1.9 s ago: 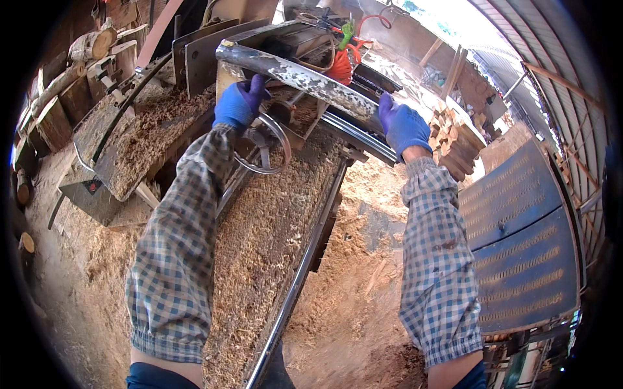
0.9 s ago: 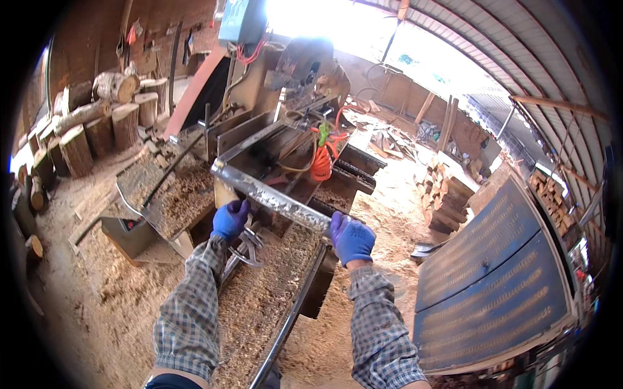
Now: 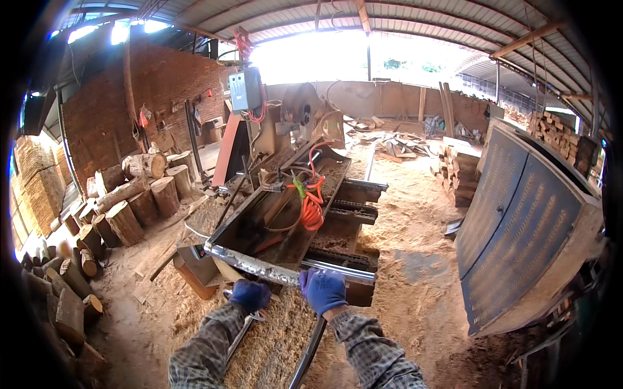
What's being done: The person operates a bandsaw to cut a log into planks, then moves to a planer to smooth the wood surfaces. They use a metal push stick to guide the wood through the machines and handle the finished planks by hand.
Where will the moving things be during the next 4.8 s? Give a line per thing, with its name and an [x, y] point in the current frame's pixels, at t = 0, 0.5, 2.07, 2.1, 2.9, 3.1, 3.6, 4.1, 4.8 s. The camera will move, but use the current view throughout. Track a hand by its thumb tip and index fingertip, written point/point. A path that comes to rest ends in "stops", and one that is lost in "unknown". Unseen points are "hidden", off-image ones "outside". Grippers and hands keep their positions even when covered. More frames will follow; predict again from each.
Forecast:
metal saw carriage with handle bar: [290, 209] [283, 190] [242, 202] [241, 203] [253, 222] [252, 228] [260, 235] [259, 239] [258, 231]
chrome handwheel: [245, 303] [212, 306] [104, 321] [102, 323] [147, 346] [176, 352] [234, 339] [251, 327] [240, 331]
left hand: [271, 293]/[262, 293] [280, 309]/[259, 308] [236, 285]/[227, 293] [237, 284]/[229, 292] [261, 275]/[258, 279] [264, 275]/[261, 278] [265, 266]/[263, 260] [264, 260]/[262, 257] [271, 256]/[268, 252]
right hand: [304, 272]/[316, 278] [327, 271]/[342, 283] [348, 268]/[360, 278] [349, 265]/[361, 275] [345, 253]/[359, 255] [344, 251]/[358, 255] [335, 246]/[348, 244] [330, 239]/[344, 236] [336, 231]/[359, 233]

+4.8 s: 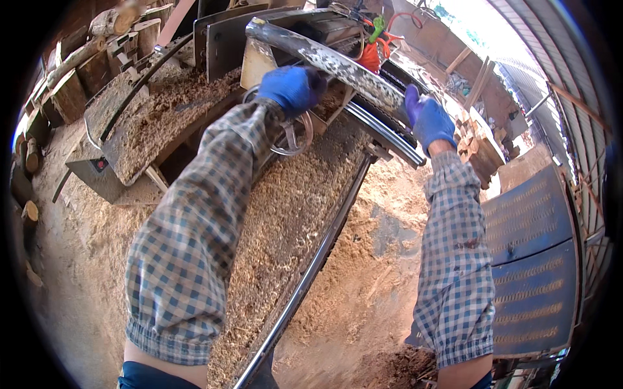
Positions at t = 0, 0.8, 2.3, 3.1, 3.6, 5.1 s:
metal saw carriage with handle bar: [326, 53] [348, 78] hidden [333, 159] [346, 206] [305, 299]
chrome handwheel: [279, 122] [205, 97] outside outside outside hidden
left hand: [325, 83]/[315, 84] [361, 176]/[347, 183] unknown
right hand: [411, 84]/[415, 108] [421, 124]/[423, 144] unknown

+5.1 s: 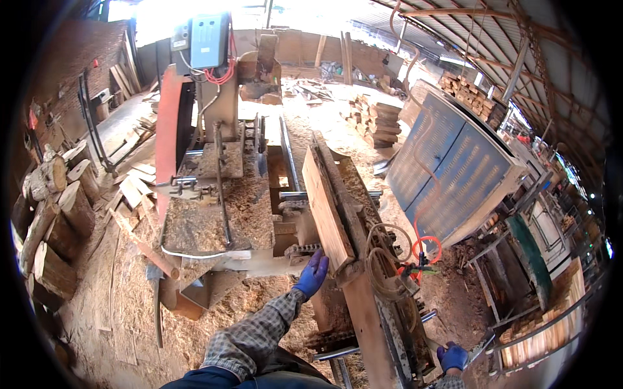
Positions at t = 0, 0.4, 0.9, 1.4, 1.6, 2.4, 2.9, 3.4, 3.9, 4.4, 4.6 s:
metal saw carriage with handle bar: [375, 267] [367, 244] stops
sawn wooden plank: [326, 207] [338, 230] [347, 239] [353, 239] [358, 238] [326, 248] [317, 247] [343, 163] [275, 206] [255, 195] [256, 192]
left hand: [327, 260]/[322, 251] [332, 210]/[323, 206] [329, 184]/[320, 190] [340, 208]/[328, 207] [344, 213]/[335, 207] [315, 207]/[326, 218] [307, 202]/[327, 210] [313, 135]/[323, 143] [284, 158]/[285, 156] [255, 154]/[246, 150] [262, 159]/[242, 164]
right hand: [441, 349]/[451, 346] [430, 304]/[446, 296] [419, 274]/[432, 273] [427, 278]/[439, 276] [431, 281]/[443, 277] [420, 269]/[435, 261] [406, 261]/[419, 253] [401, 215]/[421, 208] [286, 214]/[303, 197] [257, 220]/[271, 201] [251, 216]/[266, 196]

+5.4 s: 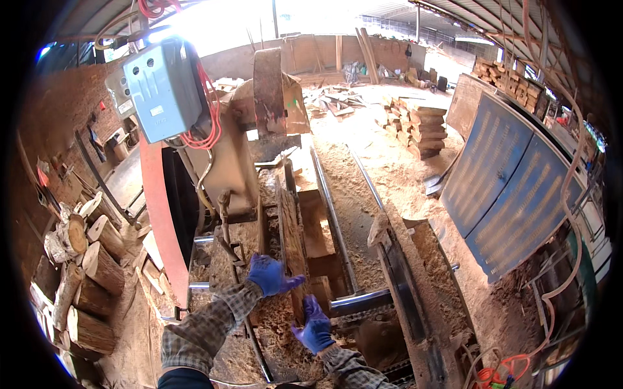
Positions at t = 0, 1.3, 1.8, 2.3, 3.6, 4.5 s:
metal saw carriage with handle bar: [423, 311] [426, 336] [422, 327] [396, 288] [363, 280] [359, 270]
sawn wooden plank: [293, 248] [289, 236] [297, 227] [298, 212] [286, 206] [294, 195]
left hand: [302, 281]/[277, 275] [277, 246]/[270, 237] [282, 254]/[273, 243] [299, 234]/[283, 228] [293, 213]/[274, 214] outside

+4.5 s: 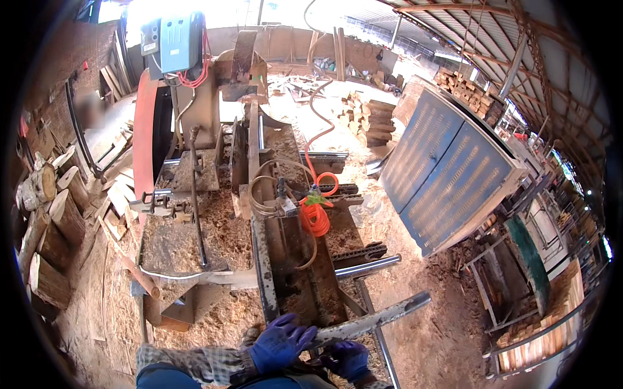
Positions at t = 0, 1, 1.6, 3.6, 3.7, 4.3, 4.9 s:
metal saw carriage with handle bar: [292, 224] [292, 223] [291, 215] [282, 178] [287, 175] [287, 175] [284, 161]
chrome handwheel: hidden hidden hidden [289, 278] [289, 278] [282, 254] [295, 221]
left hand: [306, 345]/[316, 328] [299, 330]/[308, 316] [297, 315]/[305, 302] [271, 248]/[279, 232] [269, 247]/[277, 231] [269, 223]/[266, 219] [268, 193]/[265, 189]
right hand: [323, 357]/[329, 351] [318, 347]/[326, 343] [315, 334]/[323, 333] [289, 257]/[292, 248] [287, 256]/[290, 248] [280, 237]/[282, 235] [269, 216]/[271, 214]

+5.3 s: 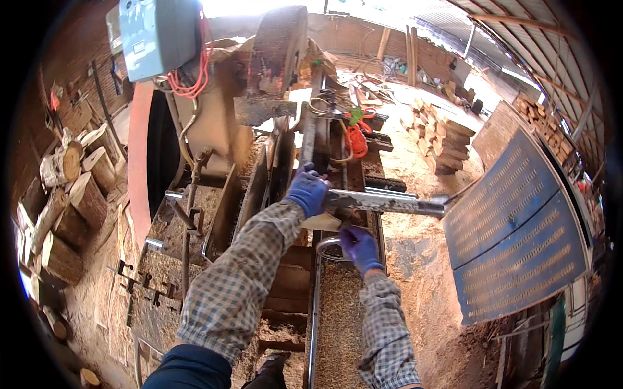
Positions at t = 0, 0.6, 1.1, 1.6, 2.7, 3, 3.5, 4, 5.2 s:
metal saw carriage with handle bar: [336, 160] [357, 180] [357, 182] [361, 170] [358, 142] [360, 152] [365, 183] [373, 240] [367, 367]
chrome handwheel: [340, 249] [371, 276] [370, 282] [370, 267] [372, 220] [375, 238] [384, 290] [392, 353] hidden
left hand: [321, 205]/[324, 183] [356, 240]/[353, 223] [356, 247]/[352, 232] [361, 226]/[354, 212] [360, 178]/[359, 166] [363, 198]/[362, 181] [370, 252]/[367, 242] [388, 333]/[388, 327] [242, 373]/[241, 367]
right hand: [342, 235]/[342, 231] [401, 262]/[394, 261] [399, 268]/[391, 267] [379, 244]/[381, 241] [386, 203]/[384, 200] [394, 221]/[390, 217] [413, 274]/[406, 270] [429, 341]/[421, 337] outside

